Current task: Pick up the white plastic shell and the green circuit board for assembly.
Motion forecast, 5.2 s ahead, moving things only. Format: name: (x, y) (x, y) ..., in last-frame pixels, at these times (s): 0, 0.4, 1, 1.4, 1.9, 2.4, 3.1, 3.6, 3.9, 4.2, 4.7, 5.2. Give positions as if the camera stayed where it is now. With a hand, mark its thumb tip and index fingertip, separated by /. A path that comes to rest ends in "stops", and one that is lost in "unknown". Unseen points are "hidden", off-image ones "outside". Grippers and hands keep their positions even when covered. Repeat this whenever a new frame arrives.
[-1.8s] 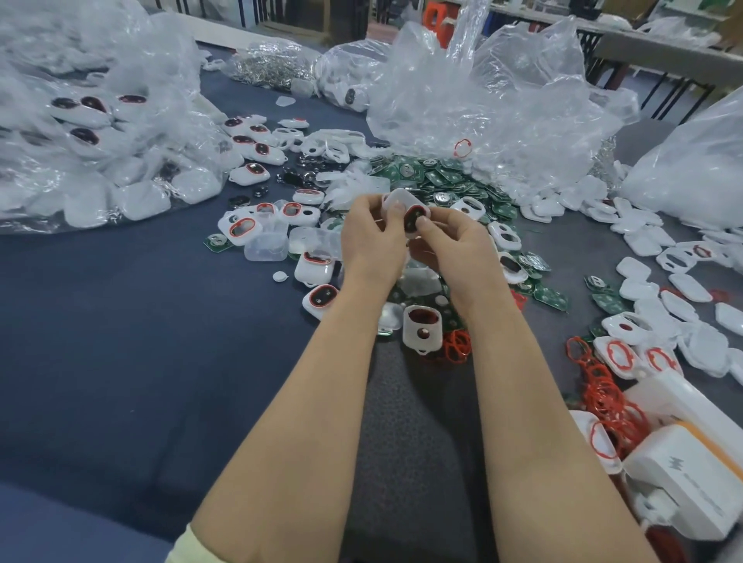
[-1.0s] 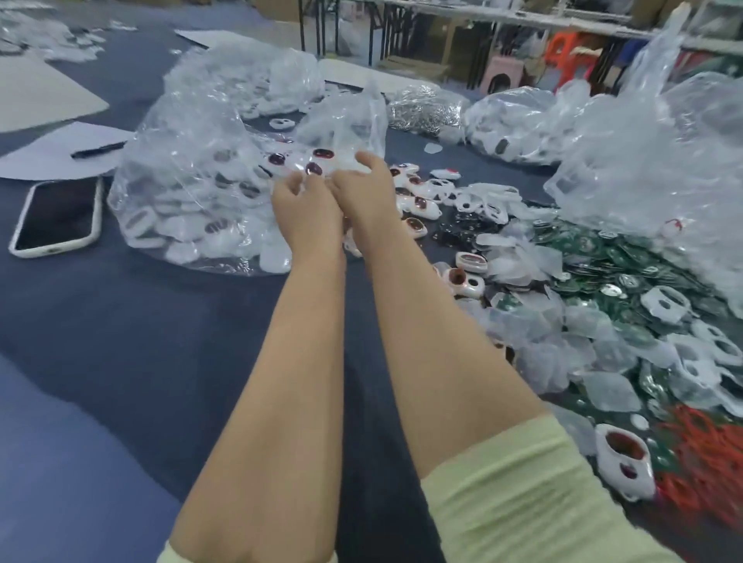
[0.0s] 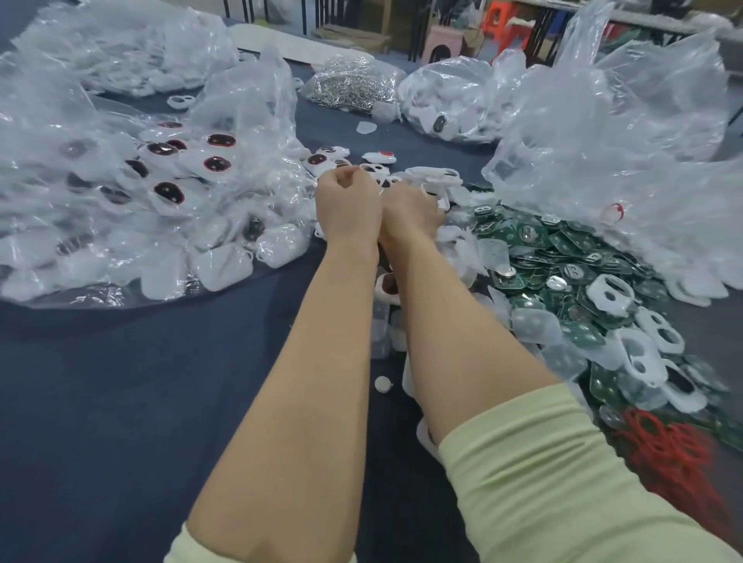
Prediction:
white plastic shell: hidden (507, 225) (562, 315) (508, 286) (535, 290) (498, 284) (525, 285) (546, 284) (536, 281) (548, 285) (551, 290) (581, 292)
red oval ring: hidden hidden (607, 390) (568, 300) (566, 304) (517, 302) (566, 309) (552, 299) (540, 296) (549, 301) (550, 301) hidden
left hand: (359, 180)/(361, 176) (484, 214)/(468, 213) (534, 298)/(552, 317) (504, 290)/(502, 297) (534, 283)/(537, 303) (474, 276)/(498, 291) (501, 284)/(519, 300) (523, 294)/(531, 290) (514, 290)/(518, 287) (541, 292)/(538, 293) (536, 301)/(538, 293) (562, 314)/(577, 305)
right hand: (389, 199)/(391, 198) (521, 210)/(518, 211) (607, 382)/(612, 373) (580, 300)/(581, 273) (590, 310)/(570, 274) (523, 302)/(500, 312) (576, 298)/(590, 308) (577, 290)/(579, 296) (574, 294)/(568, 296) (579, 296)/(573, 301) (556, 302)/(578, 316) (584, 284)/(556, 291)

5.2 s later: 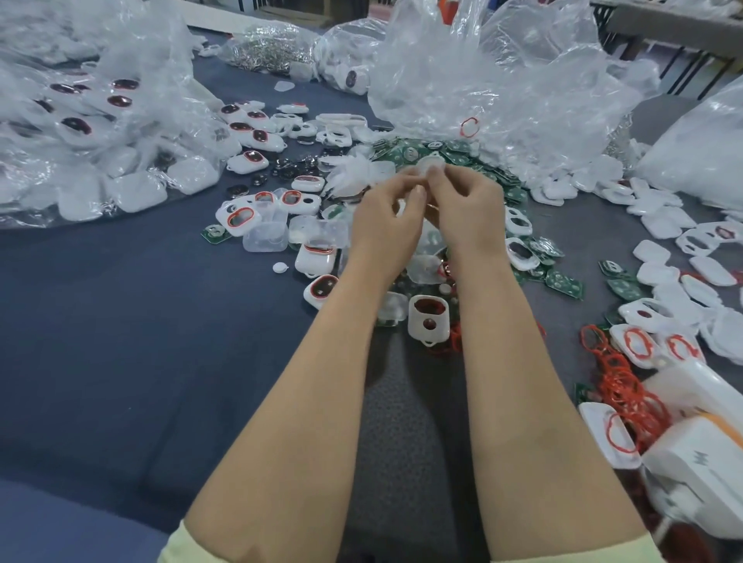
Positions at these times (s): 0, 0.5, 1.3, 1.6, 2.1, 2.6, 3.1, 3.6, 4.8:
white plastic shell: (428, 173) (255, 152) (314, 139) (392, 173) (399, 179) (415, 175) (410, 183) (424, 194) (394, 200)
red oval ring: hidden hidden (313, 154) (394, 186) (402, 190) hidden hidden hidden hidden
dark oval lens: hidden hidden (352, 139) (429, 168) (452, 182) (416, 179) (409, 194) hidden (387, 193)
left hand: (417, 192)/(429, 184) (264, 153)/(269, 162) (307, 150)/(318, 151) (378, 176)/(398, 183) (387, 183)/(404, 187) (411, 194)/(421, 187) (404, 199)/(410, 190) (399, 199)/(418, 176) (386, 191)/(388, 186)
right hand: (430, 167)/(412, 175) (326, 156)/(315, 146) (355, 148)/(349, 137) (430, 178)/(431, 168) (439, 190)/(442, 177) (427, 179)/(419, 177) (418, 196)/(419, 190) (426, 185)/(423, 170) (452, 251)/(458, 247)

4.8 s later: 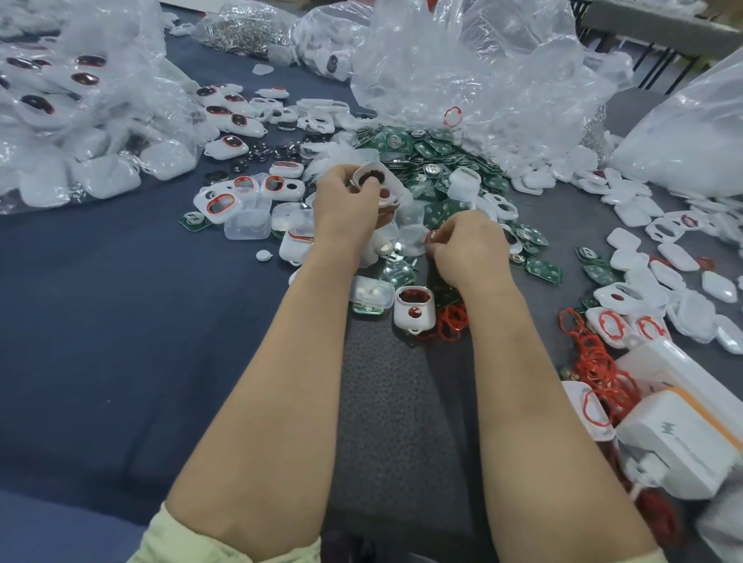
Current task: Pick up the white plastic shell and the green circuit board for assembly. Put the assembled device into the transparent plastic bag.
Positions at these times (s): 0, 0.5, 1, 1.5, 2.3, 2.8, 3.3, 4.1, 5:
dark oval lens: (371, 179) (372, 179) (378, 182) (379, 183) (379, 184) (379, 185) (380, 183) (391, 183) (388, 178)
small white round button: hidden hidden hidden hidden (434, 248) (430, 246) (418, 196) (411, 190) (412, 186)
left hand: (371, 177)/(373, 171) (372, 179)/(373, 172) (380, 182)/(378, 175) (381, 182)/(379, 174) (381, 183)/(380, 174) (383, 184)/(381, 176) (382, 186)/(380, 176) (391, 191)/(397, 175) (386, 190)/(389, 172)
right hand: (436, 238)/(441, 234) (486, 219)/(469, 204) (450, 231)/(447, 228) (489, 227)/(469, 217) (453, 261)/(435, 260) (431, 243)/(431, 239) (418, 198)/(424, 195) (410, 192)/(419, 192) (417, 189)/(409, 179)

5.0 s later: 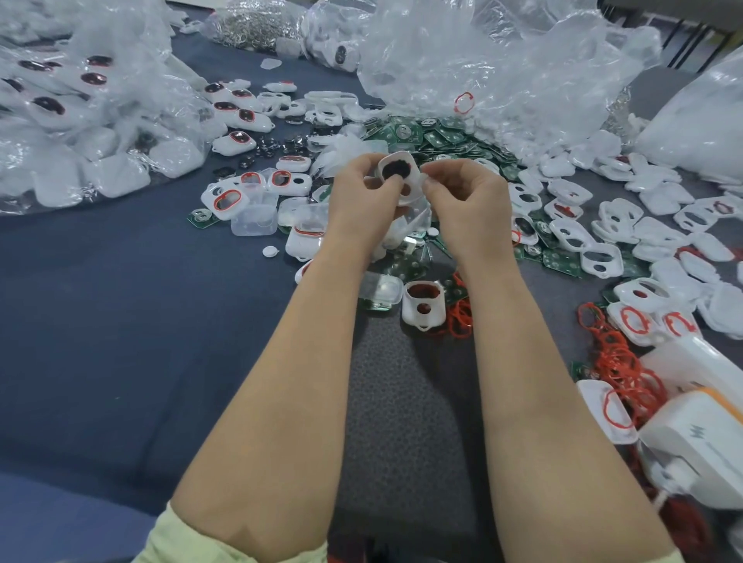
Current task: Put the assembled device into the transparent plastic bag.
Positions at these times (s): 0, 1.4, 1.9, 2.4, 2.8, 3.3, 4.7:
white plastic shell: (399, 175) (407, 168) (424, 163) (426, 164) (427, 170) (363, 161) (422, 179)
dark oval lens: (396, 169) (405, 162) (423, 156) (425, 158) (426, 164) (358, 155) (421, 171)
translucent plastic liner: (421, 240) (421, 240) (421, 240) (421, 240) (421, 240) (420, 246) (425, 178)
left hand: (394, 182)/(397, 163) (404, 174)/(398, 159) (420, 184)/(422, 161) (418, 183)/(423, 157) (422, 180)/(421, 162) (363, 171)/(359, 157) (403, 170)/(413, 173)
right hand: (426, 180)/(418, 169) (425, 174)/(426, 173) (427, 175)/(428, 174) (426, 178)/(432, 171) (425, 178)/(438, 180) (414, 254)/(411, 237) (430, 171)/(438, 179)

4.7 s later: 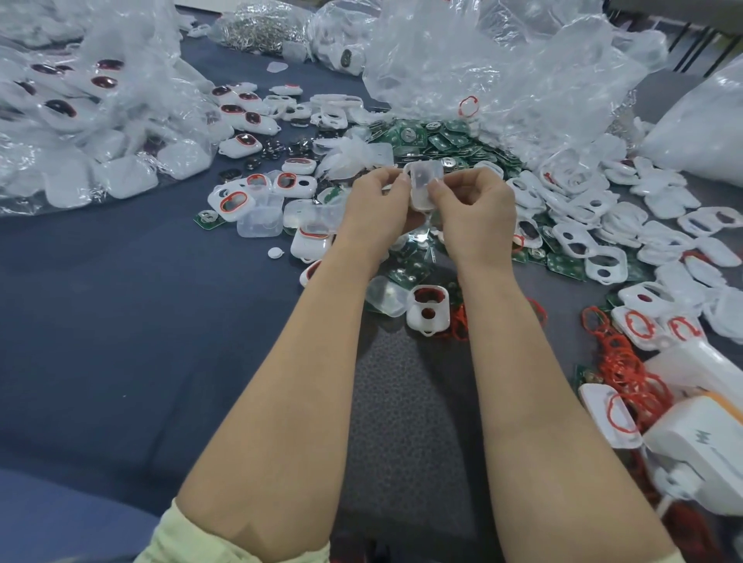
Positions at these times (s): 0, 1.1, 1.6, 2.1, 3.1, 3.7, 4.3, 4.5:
white plastic shell: (424, 185) (374, 169) (376, 174) (398, 186) (403, 188) (421, 201) stops
dark oval lens: (423, 176) (369, 163) (373, 169) (393, 178) (401, 180) hidden hidden hidden
translucent plastic liner: (425, 186) (374, 169) (376, 174) (397, 186) (403, 188) hidden hidden hidden
green circuit board: hidden hidden hidden (438, 182) (448, 190) (422, 193) (422, 202) (423, 203)
left hand: (405, 176)/(414, 178) (362, 166)/(371, 169) (377, 174)/(370, 169) (399, 181)/(393, 177) (402, 194)/(399, 182) (395, 162)/(423, 185) stops
right hand: (431, 177)/(439, 185) (474, 199)/(461, 187) (483, 168)/(467, 170) (448, 184)/(448, 166) (447, 178)/(452, 155) (432, 177)/(428, 171) (431, 182)/(422, 181) (432, 184)/(421, 181)

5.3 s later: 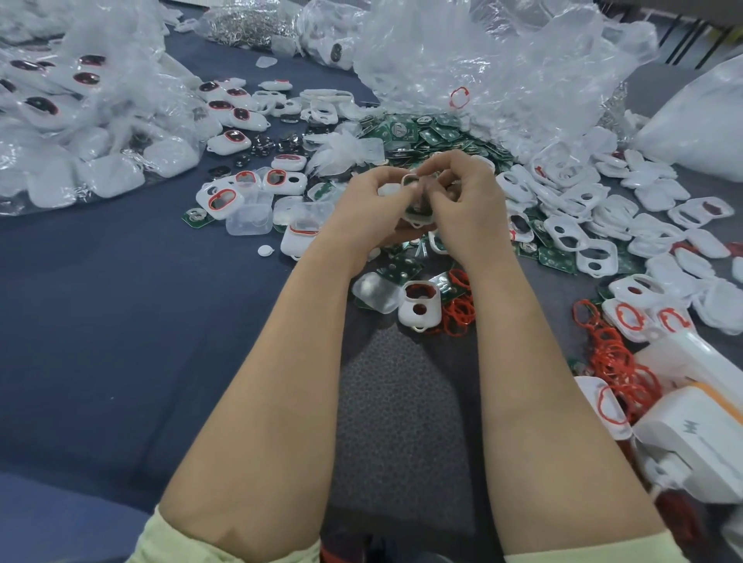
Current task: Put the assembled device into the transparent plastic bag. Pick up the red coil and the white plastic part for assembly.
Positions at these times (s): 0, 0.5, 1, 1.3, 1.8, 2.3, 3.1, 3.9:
white plastic shell: (418, 201) (381, 175) (365, 156) (368, 161) (373, 162) (319, 143) (166, 140) (402, 109)
green circuit board: (418, 199) (379, 170) (363, 152) (365, 158) (371, 159) (318, 141) (163, 138) (400, 106)
white plastic shell with two holes: hidden (471, 171) (471, 171) (471, 171) (471, 171) (436, 172) (412, 154) (470, 190)
left hand: (417, 186)/(422, 181) (385, 179)/(379, 159) (367, 155)/(356, 144) (371, 161)/(360, 146) (376, 162)/(366, 149) (322, 146)/(311, 135) (176, 145)/(152, 136) (408, 110)/(392, 98)
right hand: (423, 176)/(415, 170) (524, 180)/(511, 164) (399, 169)/(397, 177) (500, 198)/(513, 172) (529, 198)/(522, 175) (450, 187)/(442, 180) (419, 179)/(413, 156) (547, 170)/(576, 179)

